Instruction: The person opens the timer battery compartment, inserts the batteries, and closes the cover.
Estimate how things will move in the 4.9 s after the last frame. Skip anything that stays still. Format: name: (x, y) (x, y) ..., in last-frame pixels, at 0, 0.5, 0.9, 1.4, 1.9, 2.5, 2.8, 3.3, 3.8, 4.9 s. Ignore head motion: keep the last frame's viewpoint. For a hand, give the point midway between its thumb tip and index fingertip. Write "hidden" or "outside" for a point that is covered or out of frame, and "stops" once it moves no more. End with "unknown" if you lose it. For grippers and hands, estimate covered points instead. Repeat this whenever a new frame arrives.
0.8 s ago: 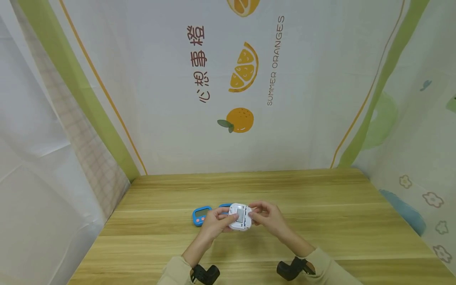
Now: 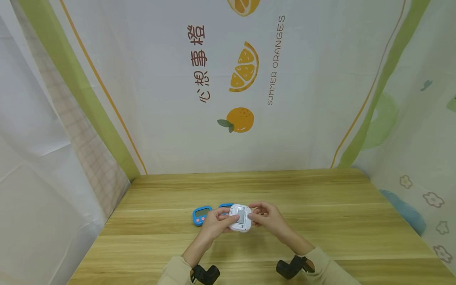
right hand: (245, 212) (245, 216) (245, 215) (246, 216) (245, 214) (244, 218) (244, 220) (246, 218) (247, 216) (243, 223)

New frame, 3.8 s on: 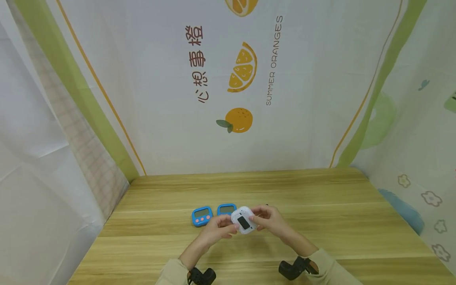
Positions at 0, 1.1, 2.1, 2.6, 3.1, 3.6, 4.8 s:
white digital timer: (244, 219) (242, 226) (242, 223) (241, 222) (236, 222) (231, 224) (205, 224)
left hand: (235, 224) (235, 223) (234, 222) (231, 223) (227, 223) (222, 225) (196, 225)
right hand: (246, 216) (242, 223) (244, 224) (242, 223) (237, 223) (233, 224) (208, 224)

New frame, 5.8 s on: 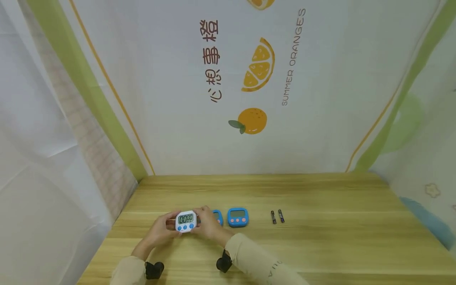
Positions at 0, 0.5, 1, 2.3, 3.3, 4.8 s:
left hand: (177, 224) (174, 225) (173, 223) (172, 220) (205, 218) (198, 217)
right hand: (188, 221) (185, 222) (186, 223) (198, 209) (210, 213) (209, 216)

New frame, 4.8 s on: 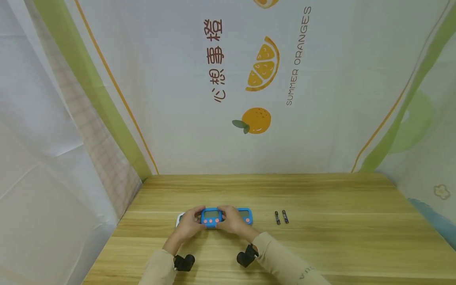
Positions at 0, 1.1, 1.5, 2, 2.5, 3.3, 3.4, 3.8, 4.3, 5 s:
blue digital timer: (212, 218) (232, 204) (248, 215) (253, 221) (254, 219) (258, 213) (258, 213) (257, 214) (257, 218) (259, 215)
left hand: (202, 217) (221, 206) (239, 216) (245, 222) (242, 215) (244, 212) (244, 211) (244, 209) (246, 212) (248, 209)
right hand: (212, 216) (236, 200) (252, 211) (256, 217) (258, 218) (260, 220) (259, 221) (258, 223) (260, 211) (263, 211)

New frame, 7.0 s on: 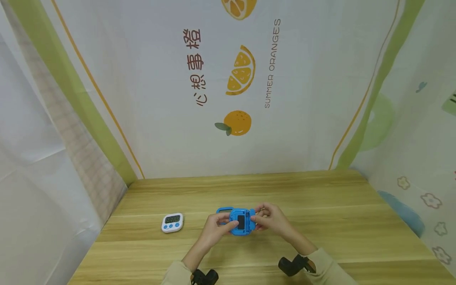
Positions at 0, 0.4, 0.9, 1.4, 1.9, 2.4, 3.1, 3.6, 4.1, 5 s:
blue digital timer: (241, 222) (236, 219) (231, 214) (232, 215) (232, 215) (234, 216) (238, 219) (239, 219) (238, 221) (235, 221)
blue battery cover: (253, 219) (256, 216) (254, 239) (252, 247) stops
left hand: (234, 221) (228, 217) (223, 213) (223, 213) (224, 214) (225, 214) (229, 217) (231, 218) (230, 220) (227, 218)
right hand: (249, 216) (252, 213) (250, 237) (249, 245) (249, 245) (249, 245) (265, 217) (264, 214) (263, 213) (261, 209)

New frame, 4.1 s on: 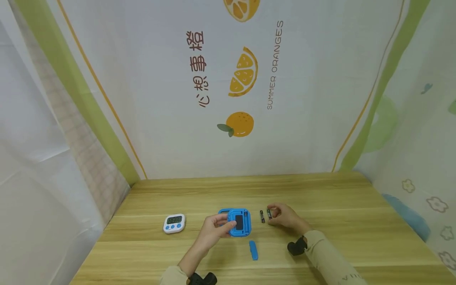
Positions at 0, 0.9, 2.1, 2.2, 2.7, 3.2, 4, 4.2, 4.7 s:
black AAA battery: (269, 215) (268, 209) (249, 221) stops
right hand: (265, 215) (263, 211) (243, 222) (243, 223) (241, 224) (242, 226) (245, 220) stops

